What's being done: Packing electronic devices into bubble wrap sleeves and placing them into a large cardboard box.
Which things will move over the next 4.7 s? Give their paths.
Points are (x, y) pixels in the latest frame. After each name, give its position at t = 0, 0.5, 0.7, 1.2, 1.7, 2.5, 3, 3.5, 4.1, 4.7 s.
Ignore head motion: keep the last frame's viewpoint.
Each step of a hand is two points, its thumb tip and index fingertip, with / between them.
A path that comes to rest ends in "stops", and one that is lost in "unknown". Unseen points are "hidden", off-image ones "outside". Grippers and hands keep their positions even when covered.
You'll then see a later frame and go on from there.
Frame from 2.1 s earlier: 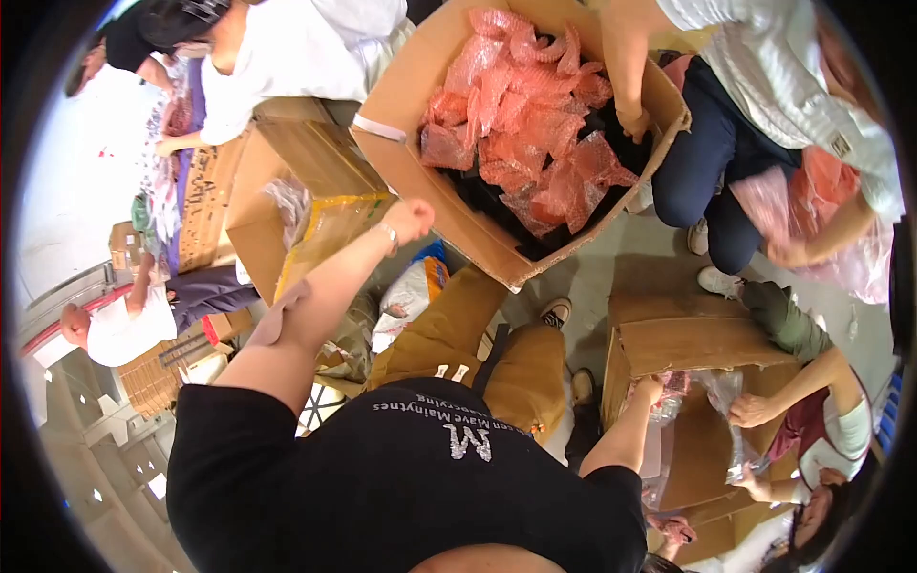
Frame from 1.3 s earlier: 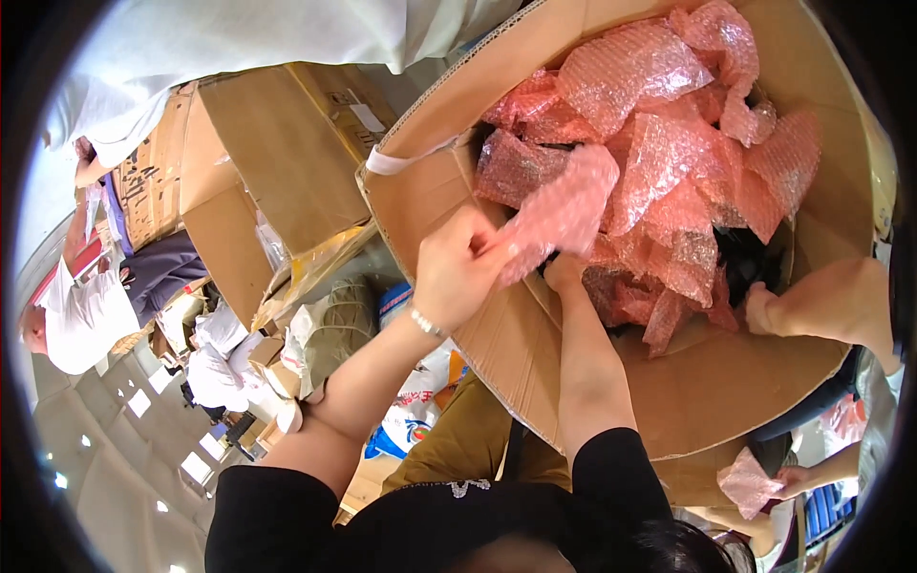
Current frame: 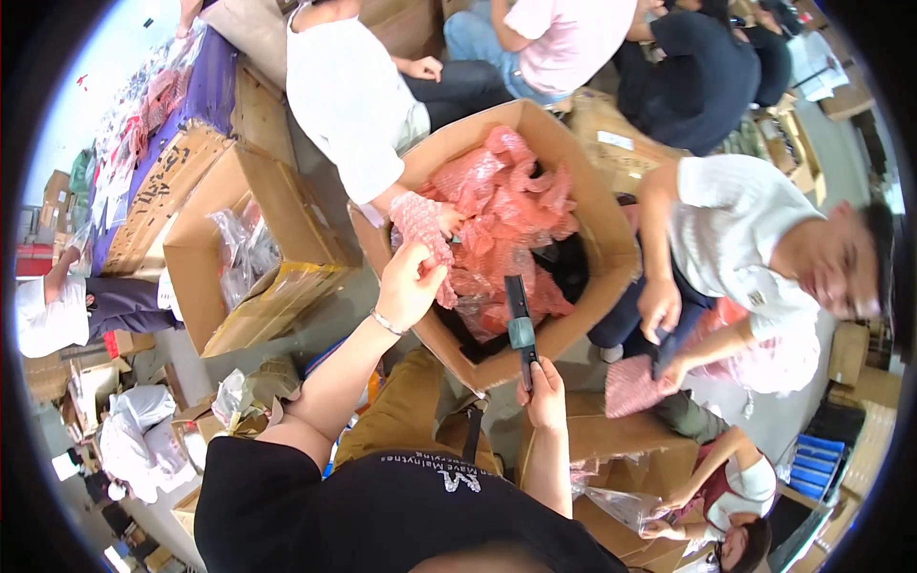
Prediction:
pink bubble wrap sleeve: (424, 236) (623, 381) (660, 425) (662, 499) (654, 555) (647, 539) (627, 551) (678, 550) (605, 540) (569, 546)
black phone-shaped device: (520, 329) (607, 447) (612, 474) (631, 517) (641, 525) (674, 539) (658, 569) (674, 564) (597, 532) (551, 522)
left hand: (440, 270)/(427, 267) (585, 404)/(584, 407) (607, 457)/(614, 462) (627, 527)/(639, 532) (601, 571)/outside (597, 569)/(597, 558) outside/(688, 538) (658, 567)/(674, 555) (597, 514)/(616, 502) (569, 503)/(588, 495)
right hand: (532, 362)/(523, 363) (591, 480)/(576, 481) (596, 499)/(579, 499) (628, 536)/(635, 529) (638, 539)/(675, 539) (656, 565)/(667, 562) outside outside/(670, 558) (605, 550)/(625, 534) (566, 524)/(572, 494)

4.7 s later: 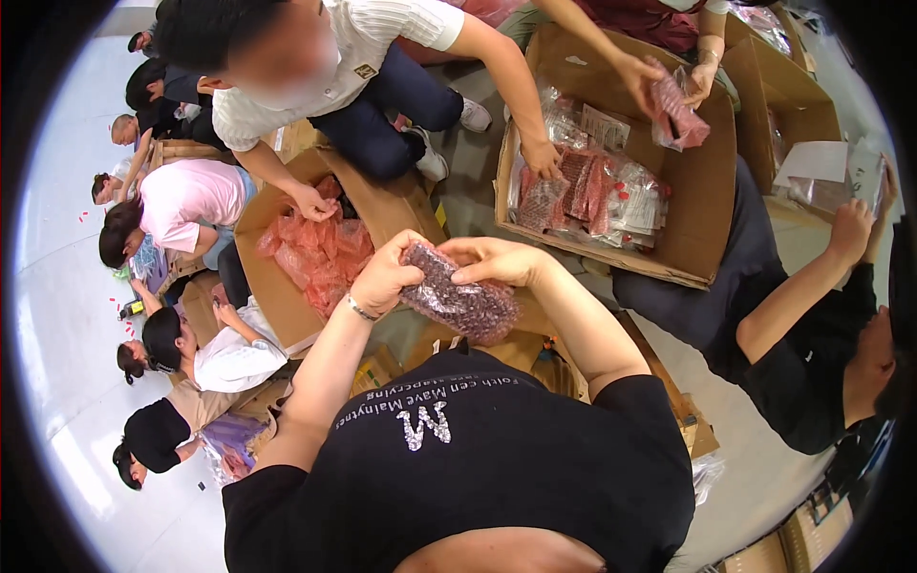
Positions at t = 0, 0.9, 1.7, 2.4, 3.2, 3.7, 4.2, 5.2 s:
pink bubble wrap sleeve: (458, 294) (587, 191) hidden hidden hidden hidden hidden hidden
pink bubble wrap sleeve: hidden (318, 307) (350, 297) (305, 320) (272, 280) (266, 274) (297, 284) (252, 266)
black phone-shaped device: hidden hidden (365, 203) (330, 222) (249, 253) (237, 255) (252, 224) (319, 296)
left hand: (419, 273)/(426, 244) (349, 351)/(350, 349) (365, 304)/(367, 307) (299, 316)/(306, 320) (242, 295)/(253, 281) (292, 306)/(267, 291) (268, 310)/(264, 294) (282, 309)/(264, 292)
right hand: (454, 280)/(432, 259) (577, 186)/(590, 190) (357, 192)/(352, 185) (332, 212)/(335, 206) (270, 251)/(263, 250) (262, 256)/(255, 262) (280, 218)/(270, 219) (313, 279)/(323, 276)

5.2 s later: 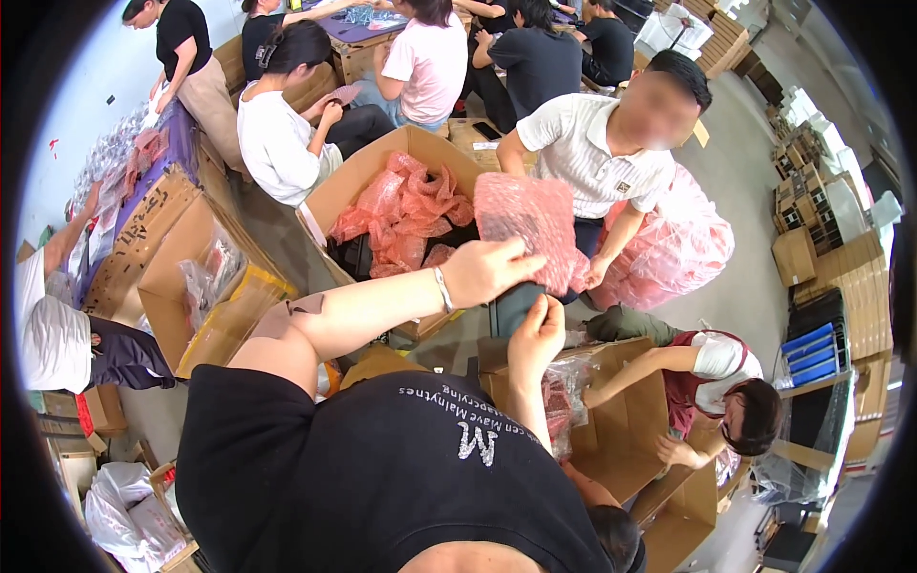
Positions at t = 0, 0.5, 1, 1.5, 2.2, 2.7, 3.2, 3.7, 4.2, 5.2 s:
pink bubble wrap sleeve: (529, 232) (565, 260) (574, 303) (606, 336) (560, 319) (556, 356) (574, 403) (527, 401) hidden hidden
black phone-shaped device: (519, 298) (551, 264) (555, 285) (599, 315) (556, 322) (556, 356) (574, 403) hidden hidden hidden
left hand: (522, 276)/(538, 262) (518, 239)/(509, 217) (540, 314)/(548, 296) (584, 331)/(587, 321) (558, 334)/(563, 337) (542, 380)/(544, 377) (500, 380)/(509, 359) (391, 354)/(390, 348) (357, 273)/(353, 273) (365, 278)/(354, 286)
right hand: (542, 296)/(537, 300) (557, 296)/(576, 281) (629, 342)/(654, 333) (668, 349)/(649, 349) (576, 341)/(573, 340) (535, 390)/(536, 382) (551, 412)/(553, 408) (502, 397)/(500, 399) (502, 336)/(507, 336) (437, 249)/(437, 250)

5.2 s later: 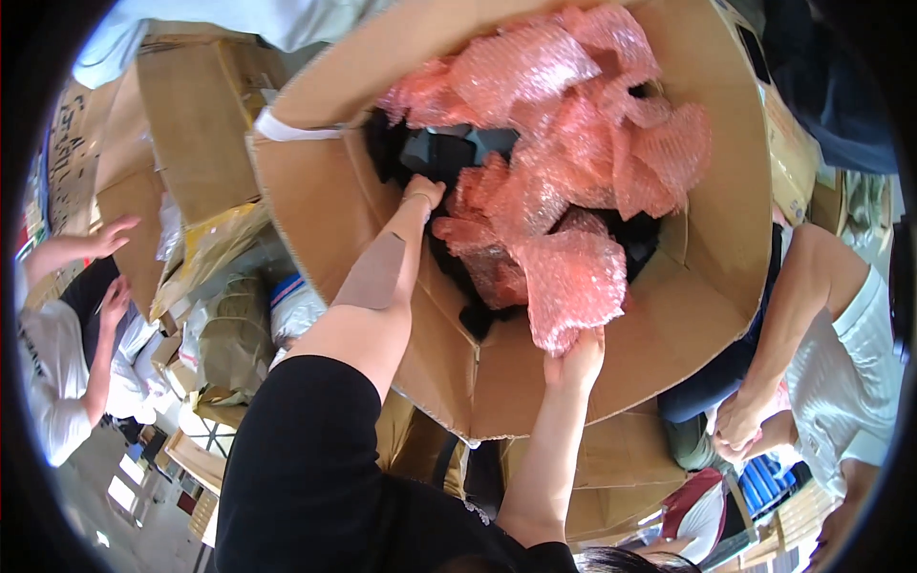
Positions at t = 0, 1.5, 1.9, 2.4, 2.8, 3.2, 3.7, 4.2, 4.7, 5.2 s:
pink bubble wrap sleeve: (572, 286) outside outside outside (595, 559) (597, 568) outside outside outside outside
black phone-shaped device: (437, 155) hidden outside outside (564, 571) outside outside outside outside outside
left hand: (442, 182)/(421, 181) outside outside outside outside outside outside outside outside outside
right hand: (588, 307)/(586, 288) outside outside outside (571, 568)/(568, 556) outside outside outside outside outside

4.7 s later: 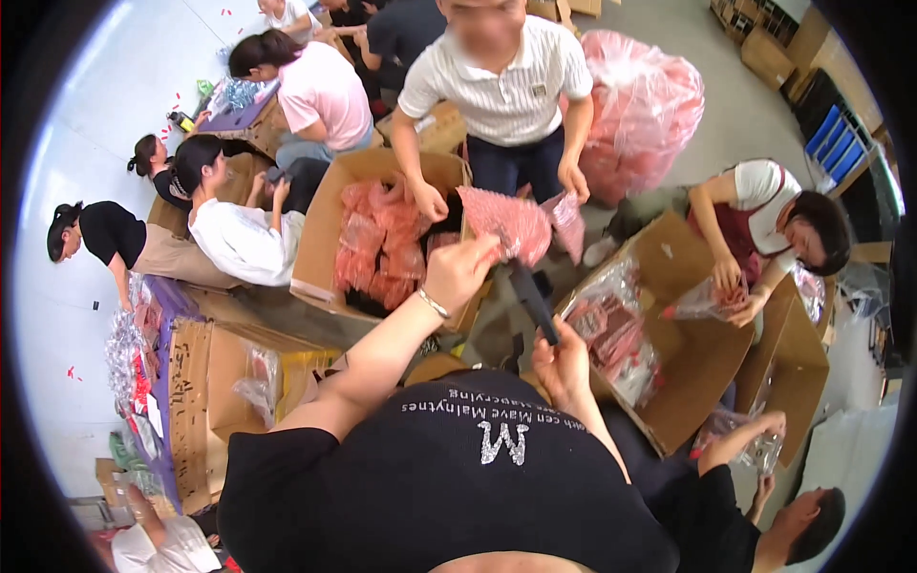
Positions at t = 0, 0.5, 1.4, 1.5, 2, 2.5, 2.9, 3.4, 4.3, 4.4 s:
pink bubble wrap sleeve: (506, 225) (512, 234) (521, 234) (518, 231) (535, 217) (546, 225) (544, 232) (529, 233) (545, 223) (570, 221)
black phone-shaped device: (532, 298) (524, 304) (543, 322) (542, 326) (566, 299) (561, 301) (553, 305) (552, 290) (549, 238) (567, 228)
left hand: (491, 256)/(495, 241) (489, 235)/(491, 223) (526, 271)/(531, 260) (527, 286)/(532, 274) (515, 239)/(527, 226) (522, 244)/(536, 229) (509, 244)/(521, 228) (503, 222)/(514, 206) (547, 309)/(563, 290) (533, 295)/(536, 256)
right hand: (559, 317)/(546, 328) (560, 328)/(547, 328) (567, 339)/(551, 342) (565, 340)/(550, 340) (578, 324)/(568, 327) (583, 326)/(570, 324) (578, 333)/(565, 333) (579, 323)/(565, 321) (570, 273)/(561, 266) (580, 275)/(571, 268)

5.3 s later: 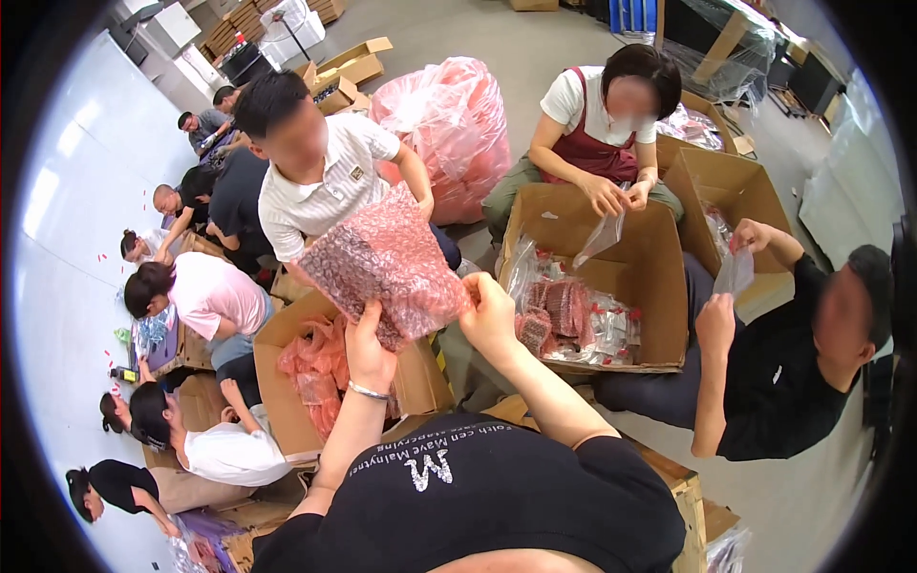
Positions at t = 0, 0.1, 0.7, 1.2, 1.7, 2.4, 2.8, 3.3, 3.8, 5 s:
pink bubble wrap sleeve: (387, 268) (397, 263) (445, 304) (487, 343) (530, 317) hidden hidden hidden hidden hidden
black phone-shaped device: (355, 279) (369, 275) (445, 304) (487, 343) (530, 317) hidden hidden hidden hidden hidden
black phone-shaped device: hidden hidden hidden hidden hidden hidden (380, 427) (373, 428) (350, 417) hidden
pink bubble wrap sleeve: hidden hidden hidden hidden hidden (340, 357) (340, 357) (372, 359) (356, 355) (286, 383)
left hand: (374, 295)/(377, 277) (379, 287)/(385, 272) (445, 312)/(455, 302) (483, 347)/(484, 343) (412, 414)/(417, 418) (357, 454)/(360, 453) (377, 429)/(374, 431) (363, 426)/(366, 432) (347, 430)/(343, 420) (309, 395)/(313, 402)
right hand: (459, 289)/(467, 284) (467, 306)/(475, 295) (447, 312)/(454, 271) (487, 370)/(492, 356) (538, 336)/(539, 329) (483, 331)/(482, 328) (391, 391)/(387, 385) (400, 351)/(405, 343) (396, 369)/(398, 361) (339, 377)/(330, 375)

